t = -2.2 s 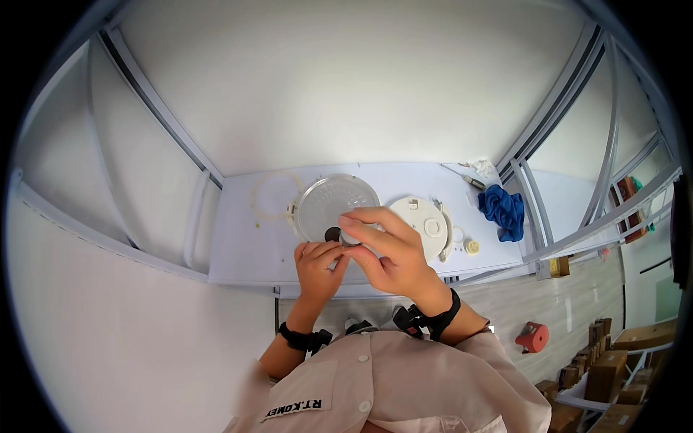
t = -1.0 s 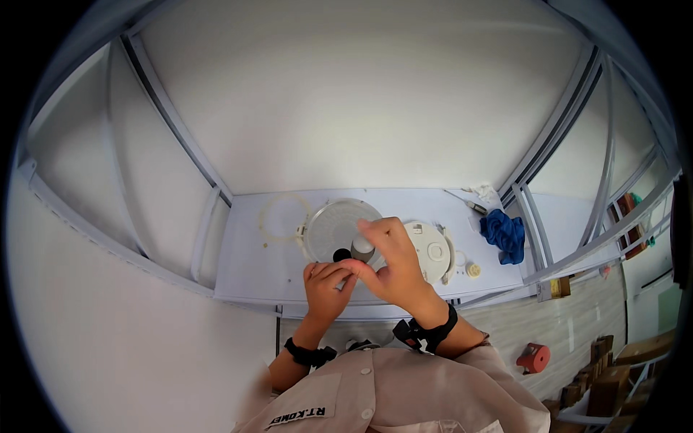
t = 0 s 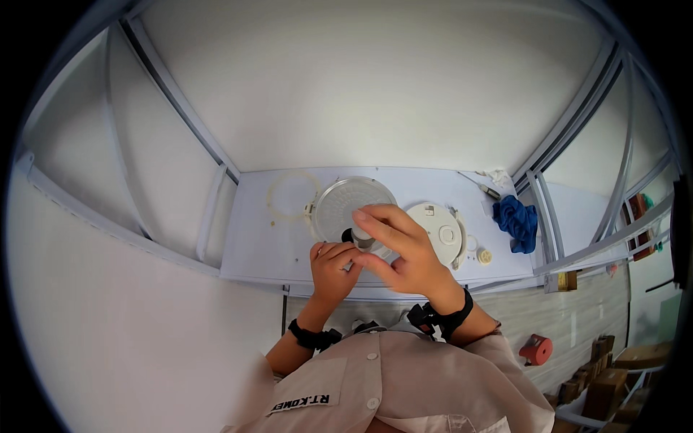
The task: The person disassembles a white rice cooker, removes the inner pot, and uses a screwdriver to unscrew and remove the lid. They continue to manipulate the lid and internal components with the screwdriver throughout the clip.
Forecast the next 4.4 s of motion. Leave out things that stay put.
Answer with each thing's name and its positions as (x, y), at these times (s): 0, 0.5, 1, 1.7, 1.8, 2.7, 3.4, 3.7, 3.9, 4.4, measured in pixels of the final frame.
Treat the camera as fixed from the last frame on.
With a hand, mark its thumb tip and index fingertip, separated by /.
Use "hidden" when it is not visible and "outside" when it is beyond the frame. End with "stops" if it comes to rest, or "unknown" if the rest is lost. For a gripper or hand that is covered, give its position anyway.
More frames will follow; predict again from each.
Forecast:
gray-handled screwdriver: (362, 236) (366, 233) (356, 237) (392, 226) (403, 229) (507, 236) (522, 212) (528, 213) (524, 215) (517, 215)
left hand: (363, 257)/(360, 253) (360, 256)/(360, 252) (359, 254)/(358, 251) (362, 253)/(359, 250) (363, 254)/(360, 251) (423, 238)/(418, 228) (435, 214)/(437, 217) (440, 219)/(444, 218) (436, 221)/(441, 218) (425, 220)/(430, 218)
right hand: (358, 250)/(354, 216) (353, 242)/(363, 215) (350, 258)/(348, 213) (374, 240)/(390, 188) (385, 243)/(401, 190) (494, 252)/(502, 218) (526, 221)/(539, 192) (536, 225)/(550, 196) (527, 231)/(547, 199) (515, 231)/(541, 198)

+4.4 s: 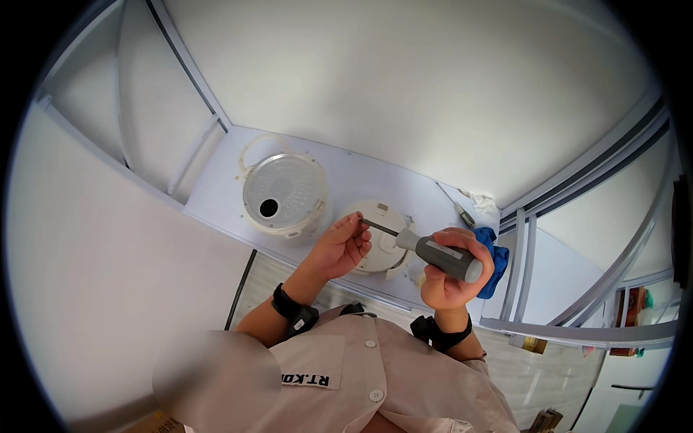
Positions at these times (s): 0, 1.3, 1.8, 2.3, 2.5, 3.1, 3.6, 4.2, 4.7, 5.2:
gray-handled screwdriver: (427, 249) (337, 198) (331, 190) (319, 189) (299, 181) (295, 178) (301, 180) (302, 190) (302, 187) (309, 182)
left hand: (350, 217)/(357, 217) (312, 228)/(314, 207) (311, 228)/(313, 211) (310, 228)/(313, 211) (310, 228)/(313, 212) (311, 230)/(315, 212) (312, 230)/(315, 213) (313, 224)/(314, 212) stops
right hand: (418, 267)/(471, 240) (324, 204)/(355, 174) (314, 197)/(341, 165) (298, 192)/(322, 148) (298, 187)/(301, 139) (287, 194)/(288, 154) (296, 191)/(298, 152) (298, 201)/(304, 160) (302, 195)/(301, 155) (310, 190)/(306, 155)

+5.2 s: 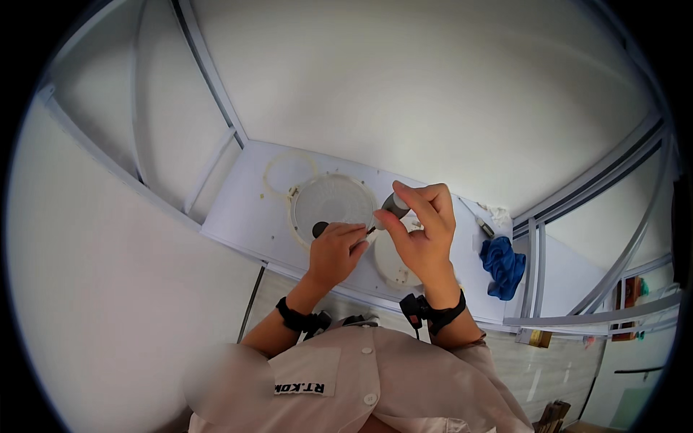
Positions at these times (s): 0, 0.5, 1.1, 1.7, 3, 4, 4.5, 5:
gray-handled screwdriver: (392, 208) (390, 205) (394, 211) (394, 208) (389, 211) (381, 221) (389, 210) (383, 210)
right hand: (388, 215)/(393, 182) (382, 216)/(396, 184) (384, 216)/(402, 188) (379, 215)/(404, 183) (383, 217)/(388, 184) (385, 229)/(376, 197) (372, 216)/(395, 182) (370, 218)/(384, 188)

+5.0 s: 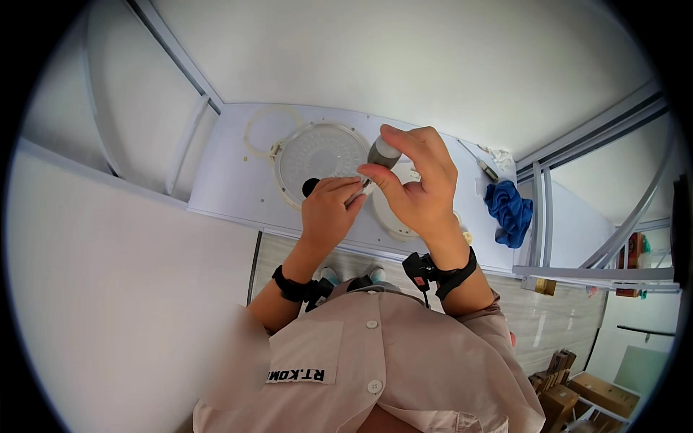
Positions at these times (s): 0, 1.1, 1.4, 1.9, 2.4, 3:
gray-handled screwdriver: (380, 157) (380, 159) (375, 155) (379, 156) (435, 184) (475, 240)
left hand: (360, 197)/(358, 187) (360, 195)/(359, 186) (360, 196)/(358, 187) (359, 197)/(357, 186) (371, 199)/(370, 185) (434, 227)/(438, 219)
right hand: (365, 167)/(379, 131) (363, 168)/(377, 120) (360, 172)/(371, 120) (364, 171)/(377, 114) (420, 195)/(454, 153) (475, 252)/(484, 232)

